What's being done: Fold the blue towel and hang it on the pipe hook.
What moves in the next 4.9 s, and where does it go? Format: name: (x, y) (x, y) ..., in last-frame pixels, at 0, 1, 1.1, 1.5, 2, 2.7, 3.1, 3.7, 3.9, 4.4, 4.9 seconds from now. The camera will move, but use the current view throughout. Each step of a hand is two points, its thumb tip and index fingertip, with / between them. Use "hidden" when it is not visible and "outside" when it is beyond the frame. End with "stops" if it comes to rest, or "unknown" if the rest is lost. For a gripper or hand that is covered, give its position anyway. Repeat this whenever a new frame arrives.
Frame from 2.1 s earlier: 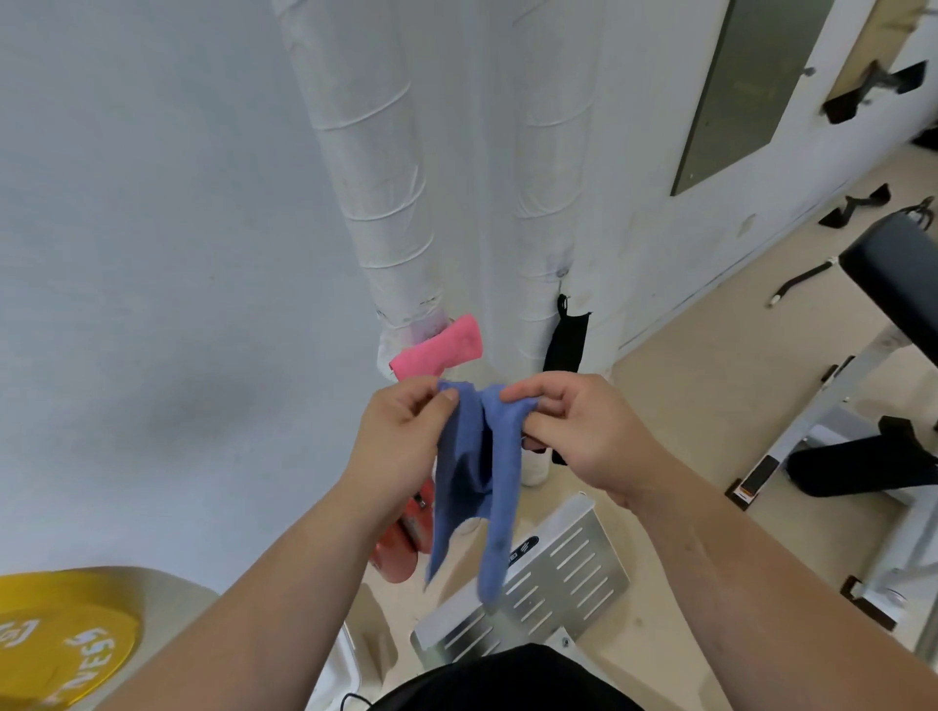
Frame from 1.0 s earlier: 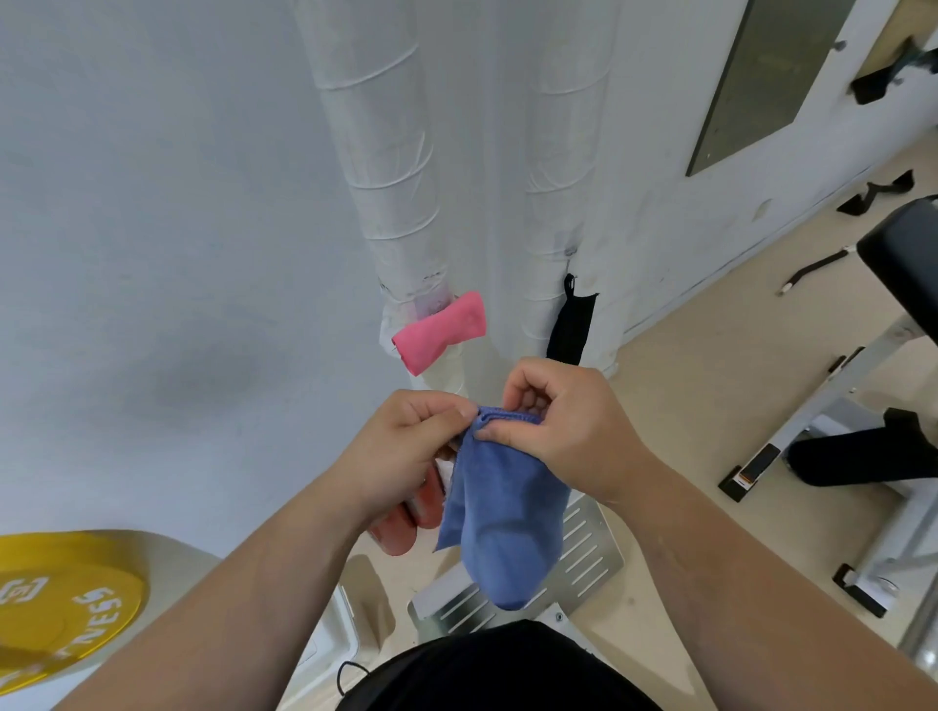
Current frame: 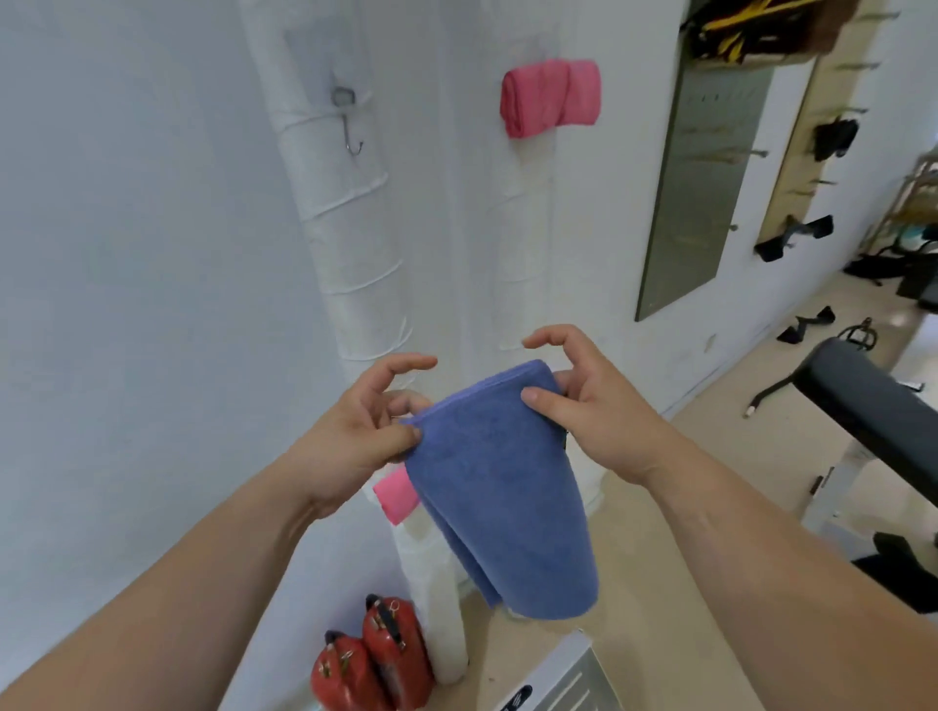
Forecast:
blue towel: (503, 491) (454, 432) (446, 451) (473, 493) (493, 533) (414, 538) (361, 540) (293, 513) (297, 458) (281, 304) (335, 142)
left hand: (419, 437)/(439, 372) (388, 359)/(436, 328) (365, 385)/(414, 355) (367, 468)/(382, 418) (473, 540)/(495, 471) (376, 514)/(423, 462) (305, 517)/(303, 490) (277, 566)/(282, 495) (269, 492)/(273, 447) (246, 312)/(231, 247) (310, 154)/(309, 120)
right hand: (530, 390)/(527, 361) (519, 515)/(496, 482) (535, 525)/(507, 492) (578, 488)/(567, 441) (502, 494)/(495, 455) (431, 492)/(425, 411) (395, 492)/(397, 444) (294, 544)/(297, 472) (300, 506)/(302, 423) (327, 327)/(325, 303) (385, 133)/(365, 130)

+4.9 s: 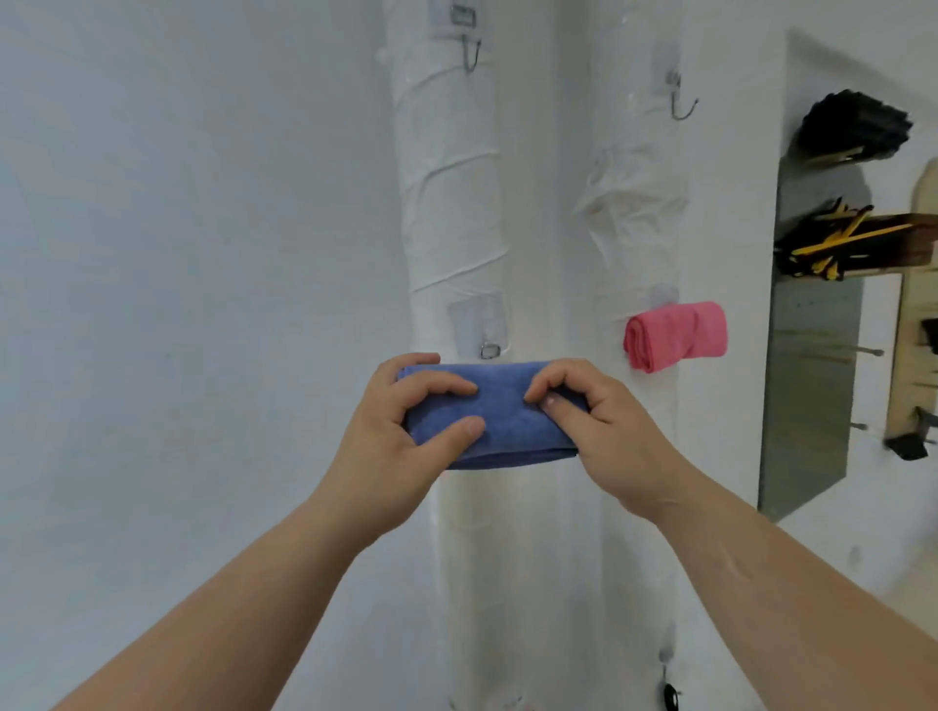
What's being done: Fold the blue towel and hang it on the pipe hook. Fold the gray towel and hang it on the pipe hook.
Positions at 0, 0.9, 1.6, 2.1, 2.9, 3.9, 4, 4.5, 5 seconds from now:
blue towel: (494, 413) (492, 366) (491, 362) (492, 364) (508, 371) hidden hidden hidden hidden
left hand: (467, 424)/(476, 400) (477, 400)/(476, 366) (487, 379)/(471, 323) (488, 388)/(469, 333) (480, 415)/(466, 342) outside unknown
right hand: (541, 401)/(526, 404) (511, 382)/(523, 360) (510, 377)/(516, 320) (509, 383)/(519, 325) (522, 405)/(546, 324) unknown

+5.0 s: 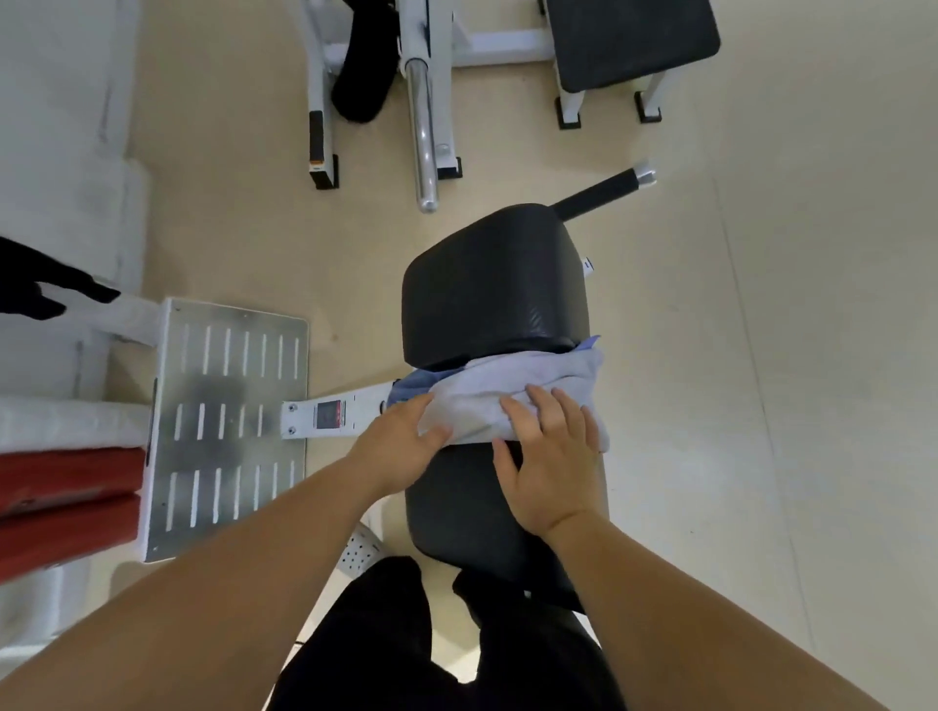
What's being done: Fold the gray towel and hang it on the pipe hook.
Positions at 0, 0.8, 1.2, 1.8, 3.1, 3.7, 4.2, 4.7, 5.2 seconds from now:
gray towel: (501, 393) (507, 408) (495, 395) (461, 399) outside (112, 609) (0, 479) (15, 501) outside
left hand: (447, 420)/(444, 395) (440, 416)/(424, 415) (434, 411)/(438, 406) (407, 424)/(410, 439) unknown
right hand: (499, 441)/(510, 404) (503, 445)/(512, 409) (498, 441)/(512, 408) (430, 414)/(422, 418) outside outside outside outside outside

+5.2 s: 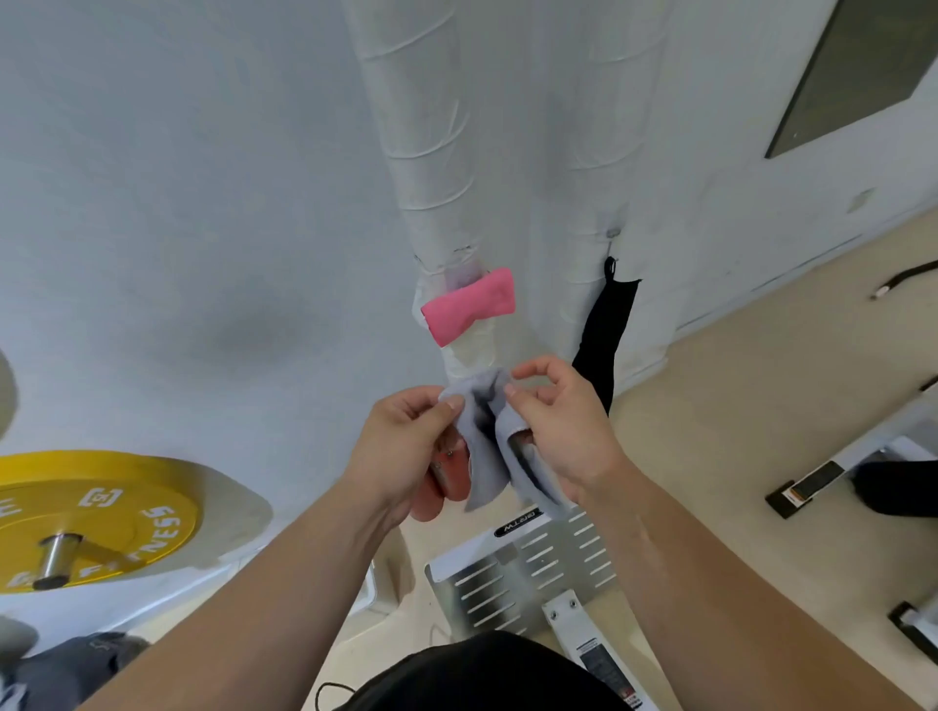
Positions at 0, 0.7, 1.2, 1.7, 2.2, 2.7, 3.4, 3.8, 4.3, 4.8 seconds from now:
gray towel: (494, 440) (503, 491) (507, 491) (446, 426) (423, 370) (490, 397) (481, 505) (492, 517) (509, 510) (468, 414)
left hand: (460, 400)/(466, 417) (473, 409)/(489, 425) (480, 396)/(495, 408) (356, 307)/(366, 322) (300, 282)/(312, 296) (344, 331)/(356, 342) (475, 395)/(489, 416) (468, 409)/(478, 425) (489, 411)/(492, 414) (411, 361)/(420, 367)
right hand: (509, 386)/(509, 385) (490, 413)/(492, 415) (492, 397)/(499, 401) (494, 409)/(521, 401) (564, 346)/(596, 354) (630, 303)/(632, 281) (488, 420)/(486, 415) (479, 439)/(481, 433) (479, 413)/(511, 393) (529, 391)/(551, 392)

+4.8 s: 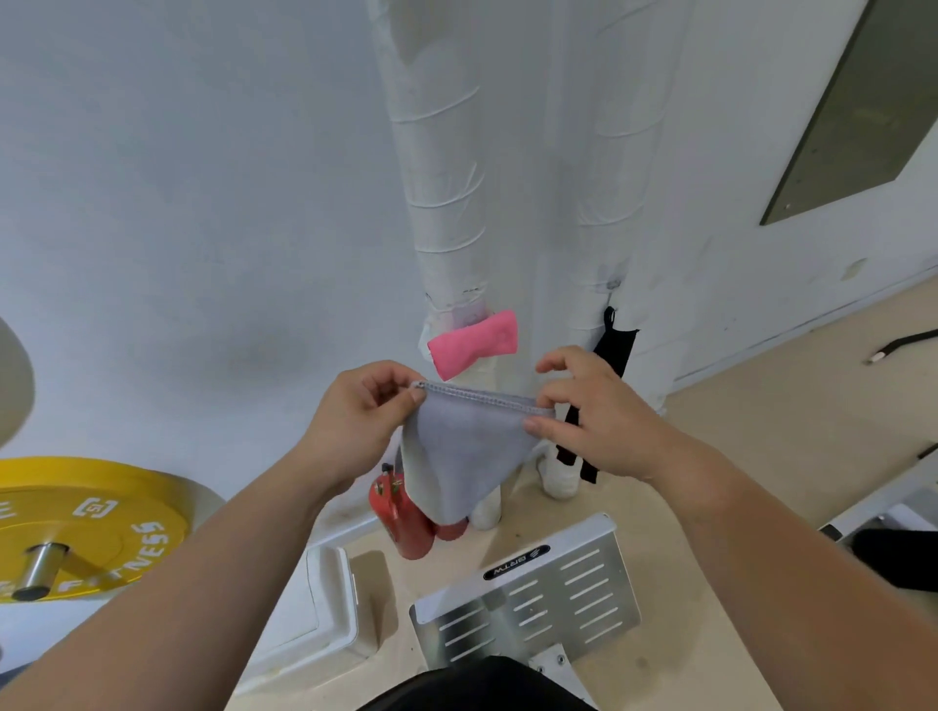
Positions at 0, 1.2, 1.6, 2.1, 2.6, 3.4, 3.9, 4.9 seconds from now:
gray towel: (466, 444) (495, 399) (455, 404) (498, 450) (499, 434) (465, 407) (390, 345) (590, 126)
left hand: (416, 391)/(425, 396) (464, 329)/(513, 310) (367, 332)/(404, 292) (395, 430)/(437, 375) (511, 449)/(516, 390) (434, 379)/(420, 343) (360, 357)/(361, 307) (569, 167)/(545, 109)
right hand: (525, 426)/(546, 428) (526, 430)/(515, 405) (532, 484)/(511, 451) (575, 438)/(556, 405) (513, 399)/(503, 368) (504, 352)/(509, 307) (425, 341)/(409, 308) (634, 112)/(632, 53)

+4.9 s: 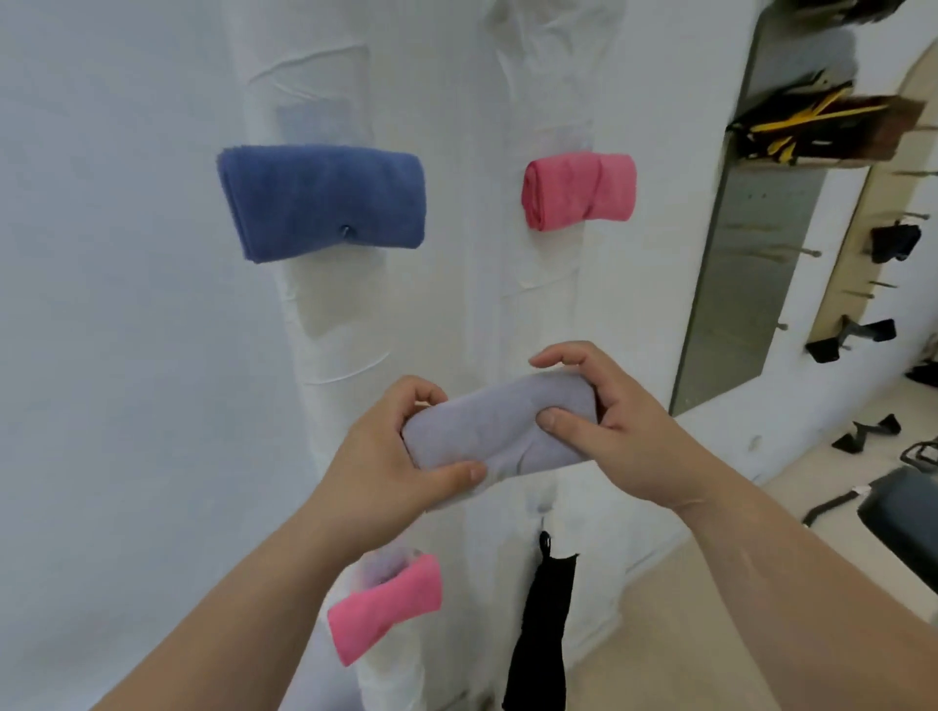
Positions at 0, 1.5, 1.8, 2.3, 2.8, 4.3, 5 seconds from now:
gray towel: (500, 428) outside outside outside outside outside hidden
left hand: (482, 468)/(452, 409) outside outside outside outside (559, 133)/(530, 46) (283, 508)/(296, 418)
right hand: (543, 413)/(533, 369) outside outside outside outside (562, 95)/(564, 30) (388, 499)/(414, 430)

